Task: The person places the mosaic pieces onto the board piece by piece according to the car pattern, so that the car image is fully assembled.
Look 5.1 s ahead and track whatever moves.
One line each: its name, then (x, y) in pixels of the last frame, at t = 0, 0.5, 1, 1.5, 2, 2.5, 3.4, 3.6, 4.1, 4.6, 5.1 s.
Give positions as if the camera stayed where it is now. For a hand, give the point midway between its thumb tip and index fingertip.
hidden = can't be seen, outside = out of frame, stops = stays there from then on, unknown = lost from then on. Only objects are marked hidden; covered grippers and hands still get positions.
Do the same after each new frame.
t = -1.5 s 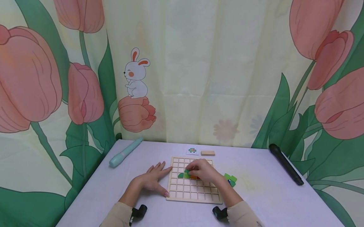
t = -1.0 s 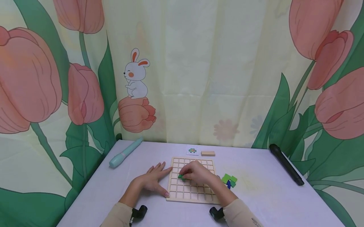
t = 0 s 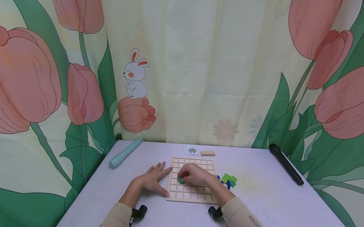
right hand: (181, 181) (181, 182) (182, 180) (195, 172) (208, 166) (218, 165) (228, 174) (228, 175) (228, 177) (228, 176) (226, 175)

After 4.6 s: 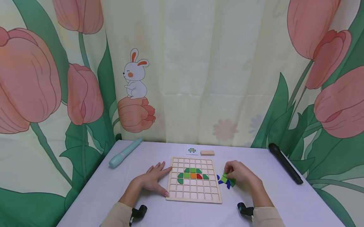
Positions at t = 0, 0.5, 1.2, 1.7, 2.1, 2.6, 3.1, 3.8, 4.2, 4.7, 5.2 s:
light green square tile: (225, 175) (224, 174) (222, 170) (216, 165) (211, 163) (199, 162) (192, 167) (187, 178) stops
right hand: (227, 176) (225, 175) (223, 169) (218, 165) (212, 165) (201, 165) (193, 170) (189, 181) stops

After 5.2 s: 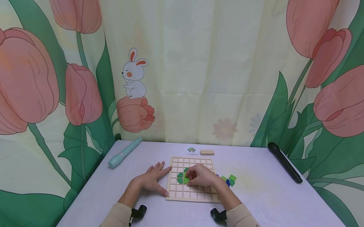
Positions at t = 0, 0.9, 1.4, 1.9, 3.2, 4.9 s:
light green square tile: (224, 178) (224, 178) (224, 178) (224, 178) (222, 176) (199, 169)
right hand: (188, 183) (203, 167) (216, 167) (223, 174) (223, 177) (201, 171)

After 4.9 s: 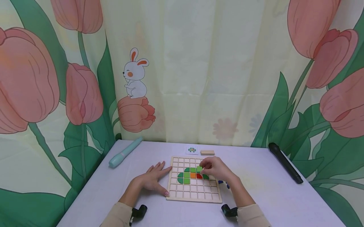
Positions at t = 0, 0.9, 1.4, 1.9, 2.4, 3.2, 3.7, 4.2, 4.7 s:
light green square tile: (199, 169) (195, 178) (193, 180) stops
right hand: (201, 171) (196, 180) (195, 182) (195, 183) (195, 183) (202, 171) (213, 166) (222, 167) (232, 175)

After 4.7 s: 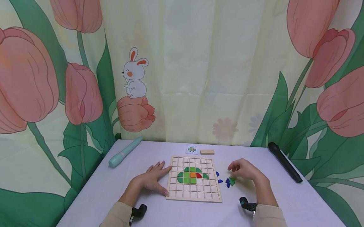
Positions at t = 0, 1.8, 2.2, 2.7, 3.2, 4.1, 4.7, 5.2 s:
light green square tile: (233, 177) (227, 168) (221, 166) (215, 165) (208, 167) (200, 180) stops
right hand: (232, 175) (229, 169) (224, 166) (218, 166) (211, 169) (203, 182) stops

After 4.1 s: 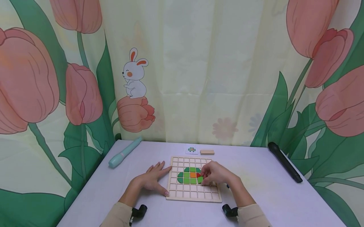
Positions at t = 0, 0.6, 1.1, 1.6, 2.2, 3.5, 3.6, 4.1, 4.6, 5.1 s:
dark green quarter-circle tile: (232, 182) (232, 182) (232, 182) (232, 182) (232, 182) (229, 177) (228, 177) (220, 165) (212, 166) (209, 171)
right hand: (203, 181) (202, 183) (202, 180) (210, 166) (224, 171) (231, 179) (230, 179) (221, 165) (214, 164) (210, 171)

